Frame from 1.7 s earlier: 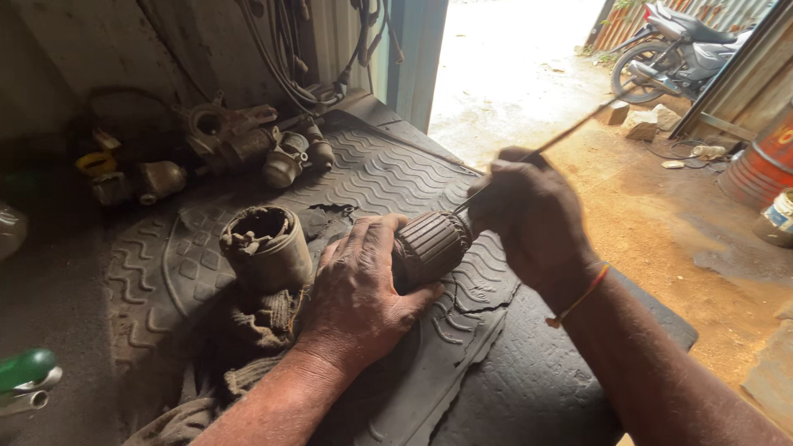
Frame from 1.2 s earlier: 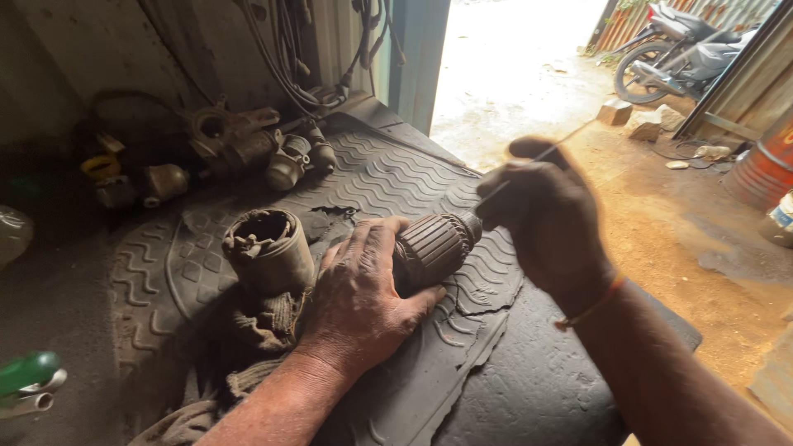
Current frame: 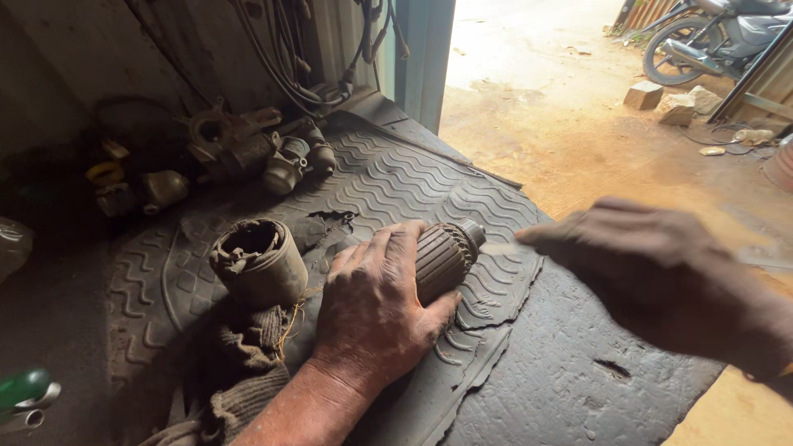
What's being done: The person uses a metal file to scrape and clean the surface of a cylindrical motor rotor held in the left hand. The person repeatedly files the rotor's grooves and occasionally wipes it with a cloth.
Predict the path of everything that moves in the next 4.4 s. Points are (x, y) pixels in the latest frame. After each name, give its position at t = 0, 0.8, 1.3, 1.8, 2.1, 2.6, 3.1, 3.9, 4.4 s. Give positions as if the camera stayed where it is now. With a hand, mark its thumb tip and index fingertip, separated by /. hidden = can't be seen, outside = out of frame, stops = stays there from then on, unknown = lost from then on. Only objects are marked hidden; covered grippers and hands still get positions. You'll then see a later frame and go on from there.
thin metal hacksaw blade: (619, 251) (660, 220) (675, 172) (640, 198) (630, 180) (605, 162) (584, 156) (595, 159) (588, 157)
right hand: (563, 265)/(533, 235) (500, 280)/(480, 230) (563, 208)/(544, 176) (537, 240)/(509, 227) (509, 236)/(494, 224) (494, 237)/(485, 229) (471, 253)/(469, 243) (475, 239)/(481, 236) (469, 238)/(481, 240)

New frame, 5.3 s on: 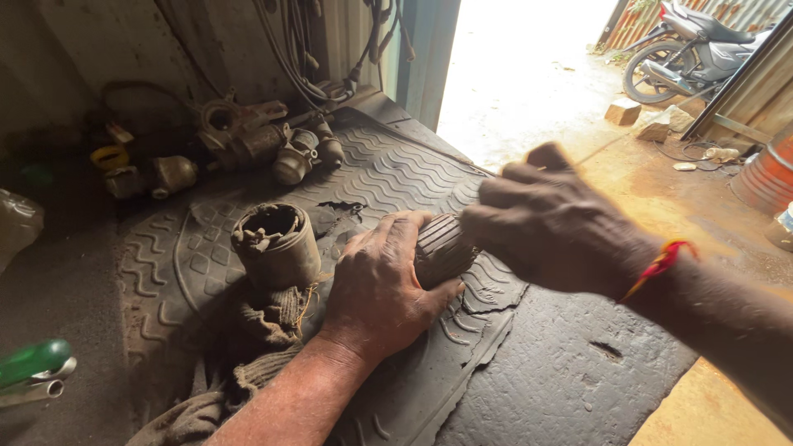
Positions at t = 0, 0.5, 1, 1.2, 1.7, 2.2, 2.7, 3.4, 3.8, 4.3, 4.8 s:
grooved cylindrical motor rotor: (440, 249) (439, 247) (441, 248) (440, 247) (439, 247) (431, 265) (437, 265) (439, 263) (440, 260) (446, 254) (450, 253)
thin metal hacksaw blade: (585, 161) (602, 161) (601, 169) (611, 169) (590, 200) (582, 222) (589, 224) (581, 216) (583, 214) (602, 196) (614, 178)
left hand: (462, 284)/(431, 213) (459, 284)/(429, 216) (461, 284)/(430, 216) (459, 285)/(428, 217) (454, 284)/(427, 217) (460, 308)/(423, 231) (421, 250)/(419, 234) (422, 249)/(418, 230) (425, 243)/(419, 226) (434, 241)/(425, 224) (437, 236)/(430, 221)
right hand: (470, 235)/(481, 236) (481, 233)/(495, 234) (483, 226)/(495, 228) (492, 221)/(503, 220) (506, 200)/(519, 198) (500, 215)/(508, 210) (498, 210)/(508, 211) (481, 256)/(500, 247) (478, 252)/(500, 245) (478, 250)/(504, 234) (480, 246)/(509, 238)

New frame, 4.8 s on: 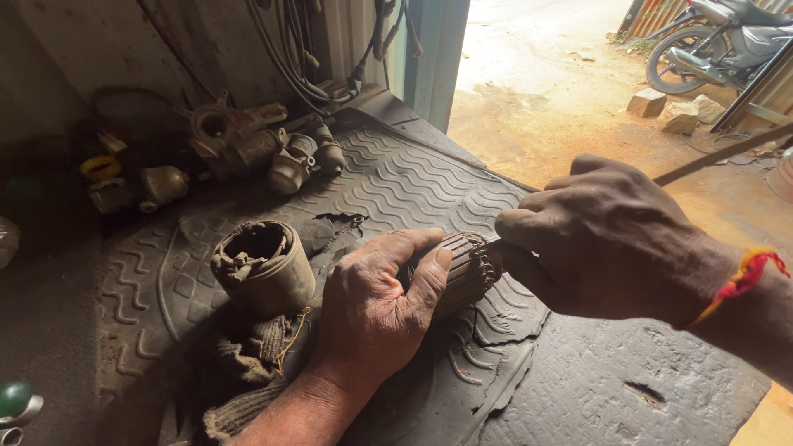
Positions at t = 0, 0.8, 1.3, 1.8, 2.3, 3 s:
thin metal hacksaw blade: (650, 185) (649, 171) (645, 157) (652, 175) (650, 171) (650, 232)
right hand: (494, 260)/(527, 251) (495, 262)/(523, 247) (482, 281)/(526, 238) (485, 295)/(534, 238) (483, 289)/(530, 239) (521, 277)/(522, 249)

